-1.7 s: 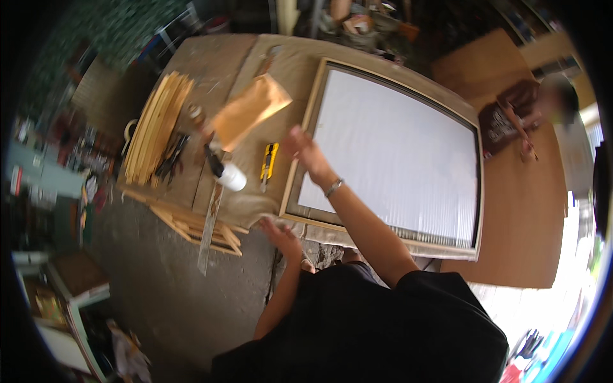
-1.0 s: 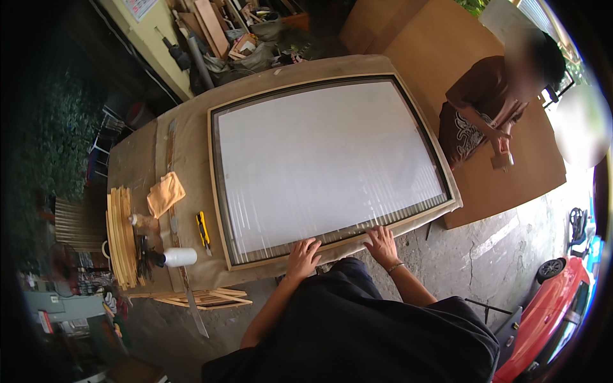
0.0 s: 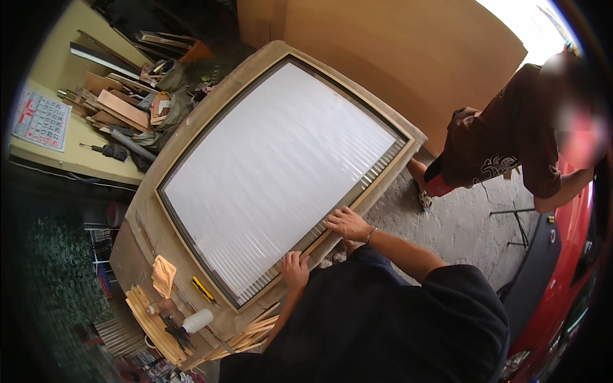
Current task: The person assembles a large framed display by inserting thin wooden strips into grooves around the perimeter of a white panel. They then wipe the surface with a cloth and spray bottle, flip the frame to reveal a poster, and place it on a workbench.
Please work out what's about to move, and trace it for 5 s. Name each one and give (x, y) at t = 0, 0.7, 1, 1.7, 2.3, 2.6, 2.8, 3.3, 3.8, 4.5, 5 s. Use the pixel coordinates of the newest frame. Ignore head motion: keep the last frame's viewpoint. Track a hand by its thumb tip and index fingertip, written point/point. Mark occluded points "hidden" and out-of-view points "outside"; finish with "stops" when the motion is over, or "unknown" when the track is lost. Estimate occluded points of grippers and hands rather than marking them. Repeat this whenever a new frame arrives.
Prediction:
large framed poster: (278, 174) (246, 184) (216, 175) (162, 87) (184, 79) (188, 74) (182, 79) (185, 70) (182, 74) (179, 70) (185, 70)
left hand: (307, 256)/(300, 254) (279, 265)/(261, 261) (243, 250)/(214, 248) (89, 76)/(82, 79) (90, 66)/(82, 66) (92, 60)/(86, 60) (86, 62)/(82, 63) (92, 57)/(87, 57) (92, 60)/(87, 60) (95, 51)/(92, 54) (90, 58)/(88, 54)
right hand: (333, 231)/(330, 227) (316, 234)/(313, 219) (280, 209)/(276, 189) (115, 27)/(130, 17) (208, 118)/(199, 98) (327, 214)/(326, 194) (331, 219)/(329, 199) (317, 199)/(317, 175) (124, 80)/(106, 67) (329, 176)/(330, 158) (335, 203)/(331, 183)

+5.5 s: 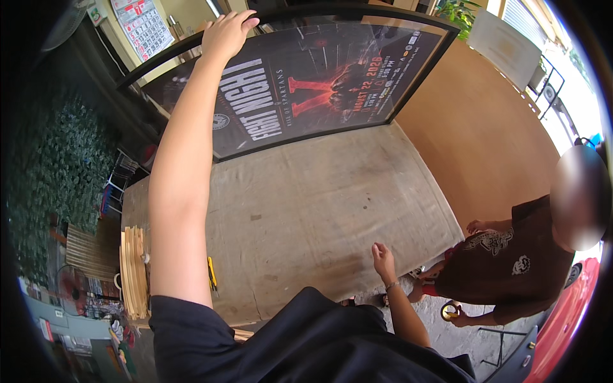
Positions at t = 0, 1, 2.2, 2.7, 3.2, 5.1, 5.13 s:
large framed poster: (306, 84) (332, 208) (368, 200) stops
left hand: (255, 21)/(248, 10) (319, 286)/(315, 275) (317, 310)/(316, 292) (327, 311)/(325, 294) (303, 356)/(301, 353) (394, 350)/(389, 349) (400, 346)/(396, 346)
right hand: (373, 245)/(374, 242) (376, 254)/(367, 259) (408, 277)/(416, 255) (407, 277)/(415, 256) (368, 354)/(370, 355) unknown

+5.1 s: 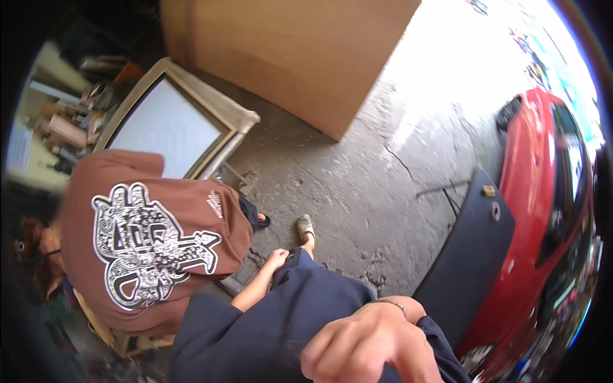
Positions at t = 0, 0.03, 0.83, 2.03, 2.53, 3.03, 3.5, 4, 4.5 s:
left hand: (285, 254)/(284, 256) (287, 247)/(286, 249) (287, 190)/(287, 197) (227, 47)/(228, 55) (175, 41)/(176, 48) (147, 72)/(151, 72) (129, 57)/(133, 58) (124, 50)/(125, 54) (115, 43)/(116, 44)
right hand: outside outside outside (300, 66)/(305, 68) (188, 15)/(190, 16) (190, 28)/(197, 28) (175, 32)/(179, 33) (143, 13)/(144, 14) (151, 24)/(155, 25)

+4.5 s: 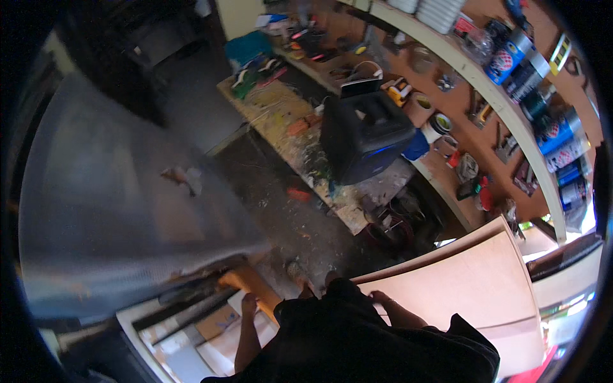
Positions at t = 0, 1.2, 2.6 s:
left hand: (257, 295)/(258, 294) (269, 219)/(270, 218) (214, 180)/(217, 180)
right hand: (361, 300)/(364, 299) (334, 237)/(340, 241) (213, 135)/(218, 134)

